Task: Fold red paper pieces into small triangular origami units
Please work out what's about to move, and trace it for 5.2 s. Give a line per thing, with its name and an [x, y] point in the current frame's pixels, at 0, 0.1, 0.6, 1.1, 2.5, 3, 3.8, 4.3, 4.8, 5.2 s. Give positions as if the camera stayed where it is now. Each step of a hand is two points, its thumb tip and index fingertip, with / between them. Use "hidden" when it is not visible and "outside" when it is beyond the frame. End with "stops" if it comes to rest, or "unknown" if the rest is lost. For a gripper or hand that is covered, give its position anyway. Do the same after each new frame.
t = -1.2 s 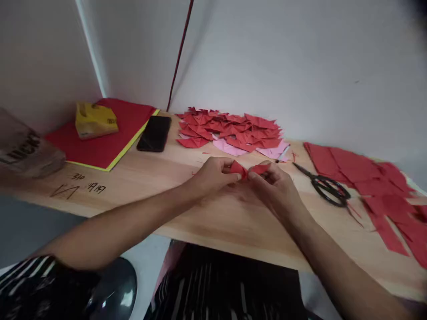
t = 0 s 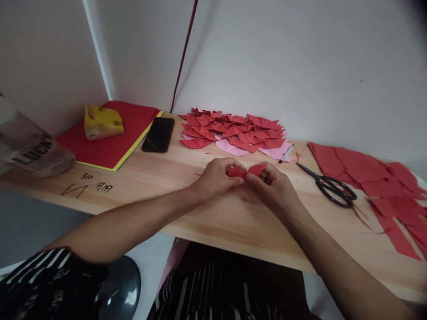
red folded paper piece: [246, 172] [247, 172] [250, 171] [251, 171] [254, 171] [255, 172] [255, 167] [259, 162] [250, 163] [249, 162]
left hand: [243, 182]/[246, 175] [243, 181]/[246, 174] [250, 178]/[251, 179] [248, 180]/[249, 182] [252, 181]/[252, 172] [254, 189]/[252, 182] [258, 177]/[255, 175] [257, 180]/[255, 174] [260, 176]/[252, 174] [253, 169]/[248, 167]
right hand: [247, 175]/[251, 177] [247, 175]/[248, 178] [251, 173]/[252, 176] [249, 176]/[247, 182] [255, 171]/[257, 184] [255, 172]/[257, 186] [255, 168]/[254, 182] [258, 169]/[257, 184] [256, 171]/[254, 184] [255, 168]/[250, 181]

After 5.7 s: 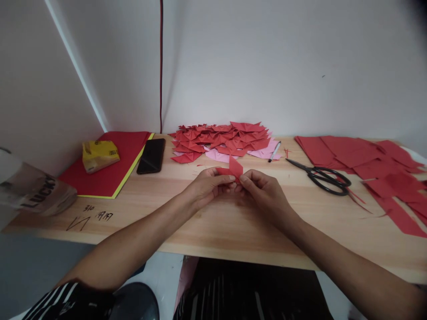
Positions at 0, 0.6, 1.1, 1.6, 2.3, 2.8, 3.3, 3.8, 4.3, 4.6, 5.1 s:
red folded paper piece: [234, 170] [232, 170] [234, 169] [236, 169] [229, 171] [231, 171] [231, 173] [229, 177] [228, 178] [227, 181] [229, 176]
left hand: [238, 179]/[236, 178] [236, 180]/[228, 176] [239, 175]/[233, 179] [240, 176]/[235, 182] [235, 175]/[228, 180] [239, 178]/[231, 183] [237, 178]/[232, 184] [236, 183]/[236, 183] [239, 185]/[235, 184] [238, 180]/[236, 184] [235, 182]/[234, 181]
right hand: [239, 177]/[239, 188] [236, 177]/[236, 188] [238, 178]/[242, 188] [238, 177]/[240, 191] [236, 178]/[238, 192] [235, 185]/[237, 192] [233, 184]/[234, 193] [234, 188]/[240, 197] [232, 191]/[232, 201] [233, 190]/[232, 201] [234, 186]/[237, 196]

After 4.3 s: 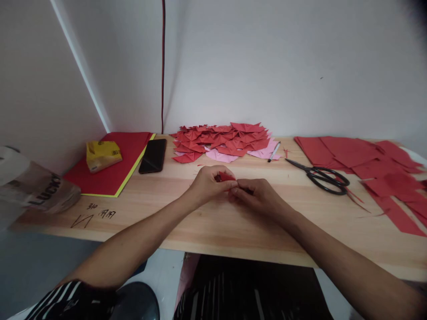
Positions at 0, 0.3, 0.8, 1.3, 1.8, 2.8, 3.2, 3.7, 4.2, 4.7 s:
left hand: [238, 184]/[234, 184] [238, 180]/[235, 183] [234, 181]/[233, 180] [235, 188]/[235, 187] [235, 181]/[234, 181] [237, 188]/[235, 187] [238, 187]/[233, 190] [236, 186]/[230, 191] [233, 186]/[227, 191] [236, 184]/[234, 185]
right hand: [232, 190]/[231, 200] [232, 189]/[232, 200] [234, 185]/[236, 195] [238, 180]/[244, 192] [235, 183]/[239, 195] [235, 181]/[244, 191] [235, 181]/[242, 192] [236, 180]/[245, 191] [238, 178]/[245, 190] [236, 184]/[243, 193]

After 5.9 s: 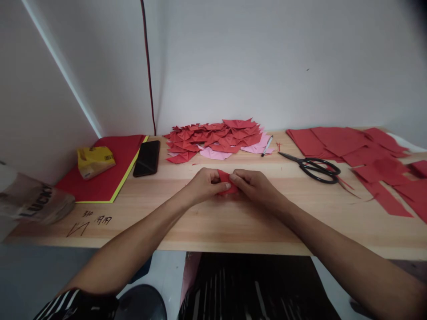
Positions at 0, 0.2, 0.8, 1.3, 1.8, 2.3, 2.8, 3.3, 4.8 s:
red folded paper piece: [225, 180] [223, 175] [222, 176] [218, 174] [228, 165] [225, 171] [219, 171] [221, 174] [224, 173]
left hand: [233, 187]/[231, 188] [231, 180]/[228, 181] [231, 182]/[223, 193] [228, 175]/[223, 186] [235, 181]/[227, 183] [231, 171]/[230, 174] [225, 171]/[224, 174] [226, 171]/[226, 177] [229, 173]/[225, 183]
right hand: [230, 176]/[243, 188] [230, 180]/[237, 188] [231, 177]/[239, 189] [231, 179]/[226, 178] [235, 169]/[237, 174] [231, 174]/[235, 180] [230, 178]/[229, 168] [230, 179]/[227, 176] [232, 176]/[229, 176]

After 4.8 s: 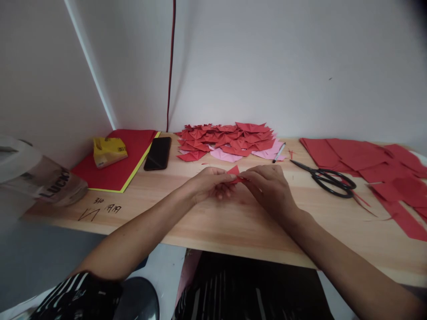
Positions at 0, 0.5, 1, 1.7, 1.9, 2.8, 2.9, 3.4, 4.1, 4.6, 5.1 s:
red folded paper piece: [235, 174] [234, 172] [235, 174] [237, 175] [238, 173] [239, 172] [237, 173] [238, 174] [244, 176] [242, 173] [247, 166]
left hand: [241, 175]/[236, 184] [240, 182]/[233, 183] [238, 188]/[235, 185] [240, 191]/[238, 181] [240, 187]/[238, 179] [239, 185]/[236, 181] [239, 187]/[236, 184] [242, 186]/[240, 186] [246, 188]/[242, 189] [247, 184]/[240, 190] [240, 173]/[237, 175]
right hand: [243, 179]/[239, 178] [240, 183]/[237, 184] [242, 184]/[238, 187] [241, 184]/[241, 187] [240, 182]/[242, 184] [241, 180]/[244, 185] [240, 181]/[244, 187] [242, 179]/[244, 185] [242, 181]/[246, 195] [243, 173]/[249, 187] [246, 172]/[247, 175]

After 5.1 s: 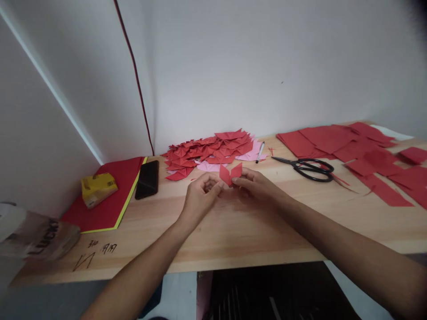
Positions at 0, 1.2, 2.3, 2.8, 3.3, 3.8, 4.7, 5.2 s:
red folded paper piece: [230, 175] [232, 178] [226, 182] stops
right hand: [230, 181]/[232, 184] [232, 185]/[234, 188] [231, 190]/[235, 193] [231, 193]/[237, 195] [228, 195]/[231, 197] [229, 197]/[228, 197] [227, 187]/[231, 190] [227, 189]/[231, 190]

